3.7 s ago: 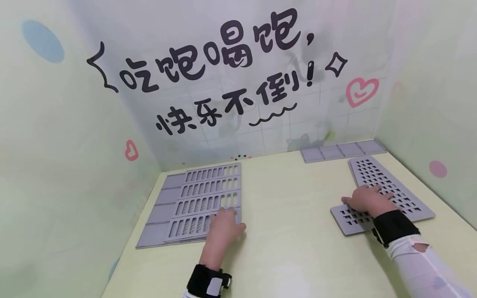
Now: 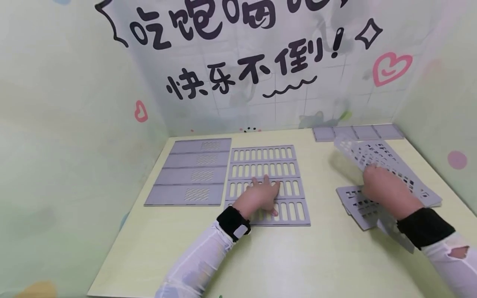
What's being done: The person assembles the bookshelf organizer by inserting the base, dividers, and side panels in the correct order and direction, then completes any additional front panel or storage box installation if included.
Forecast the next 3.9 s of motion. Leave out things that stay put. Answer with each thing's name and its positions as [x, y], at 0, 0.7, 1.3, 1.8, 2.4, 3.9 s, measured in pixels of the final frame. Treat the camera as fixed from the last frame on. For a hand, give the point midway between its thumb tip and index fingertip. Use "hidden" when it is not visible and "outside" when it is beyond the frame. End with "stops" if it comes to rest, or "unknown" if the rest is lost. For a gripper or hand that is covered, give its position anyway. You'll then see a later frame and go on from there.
gray L-shaped perforated divider: [376, 182] [349, 131] [323, 124] [316, 119] [309, 122] [245, 129]
left hand: [272, 197] [313, 236] [269, 206] [269, 206] [271, 204] [273, 207]
right hand: [364, 179] [351, 142] [325, 123] [318, 118] [310, 120] [254, 136]

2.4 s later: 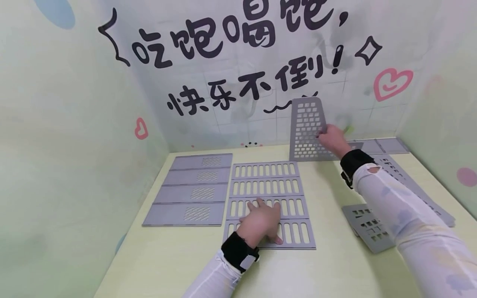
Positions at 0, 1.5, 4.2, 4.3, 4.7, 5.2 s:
gray L-shaped perforated divider: [311, 136] [246, 143] stops
gray L-shaped perforated divider: [380, 218] [380, 218] [377, 210] [376, 198] [374, 168] [338, 146]
right hand: [312, 134] [256, 150] [362, 196] unknown

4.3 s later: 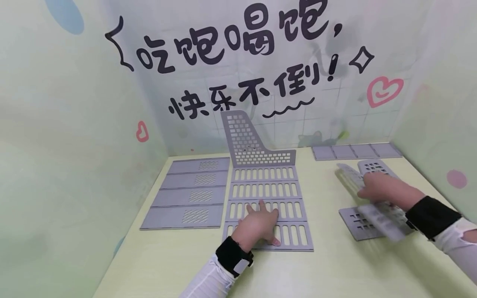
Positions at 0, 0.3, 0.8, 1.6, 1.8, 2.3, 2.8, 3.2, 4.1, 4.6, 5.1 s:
gray L-shaped perforated divider: [370, 196] [367, 167] [334, 148] [326, 153] [324, 153] [315, 154] [314, 154] [298, 156] [251, 159] [247, 160] [246, 161]

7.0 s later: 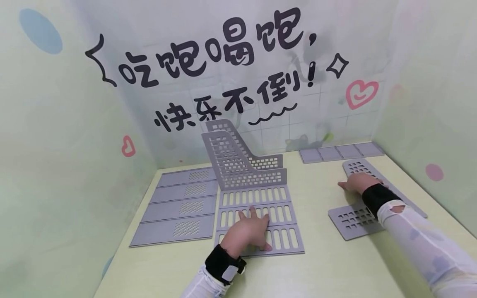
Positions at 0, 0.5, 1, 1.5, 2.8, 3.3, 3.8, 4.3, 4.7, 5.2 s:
gray slotted base panel: [256, 208] [258, 197] stops
gray L-shaped perforated divider: [379, 200] [369, 201] [373, 198] [375, 162] [312, 166] [312, 165] [310, 167] [295, 167] [277, 168] [270, 168]
left hand: [263, 231] [260, 219] [259, 226] stops
right hand: [341, 182] [340, 186] [343, 181] [353, 148] [312, 157] [319, 172] [316, 175] [303, 178] [288, 179] [279, 177]

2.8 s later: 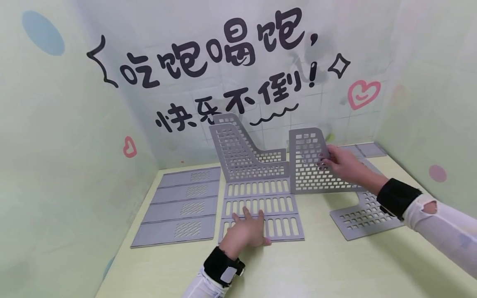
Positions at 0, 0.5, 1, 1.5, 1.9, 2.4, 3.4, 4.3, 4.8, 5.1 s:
gray L-shaped perforated divider: [314, 166] [314, 165] [311, 168] [296, 168] [279, 169] [271, 169] [236, 174] [235, 174] [235, 169] [235, 169]
gray L-shaped perforated divider: [376, 209] [376, 209] [376, 209] [376, 209] [376, 209] [376, 209] [376, 209] [376, 209] [376, 209] [393, 213]
right hand: [314, 158] [320, 173] [317, 175] [304, 178] [289, 179] [280, 178] [244, 179] [278, 181] unknown

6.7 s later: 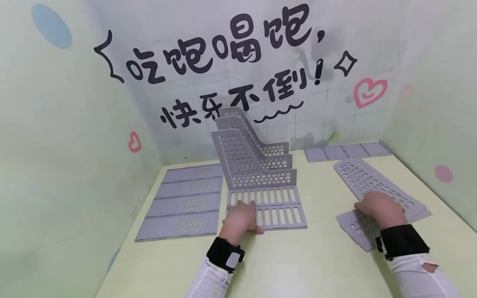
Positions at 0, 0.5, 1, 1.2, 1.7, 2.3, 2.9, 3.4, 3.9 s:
gray L-shaped perforated divider: [375, 197] [362, 203] [358, 204] [359, 200] [345, 161] [330, 175] [325, 178] [319, 178] [285, 180]
right hand: [355, 208] [348, 209] [343, 209] [346, 208] [353, 166] [333, 178] [330, 183] [325, 183] [291, 182]

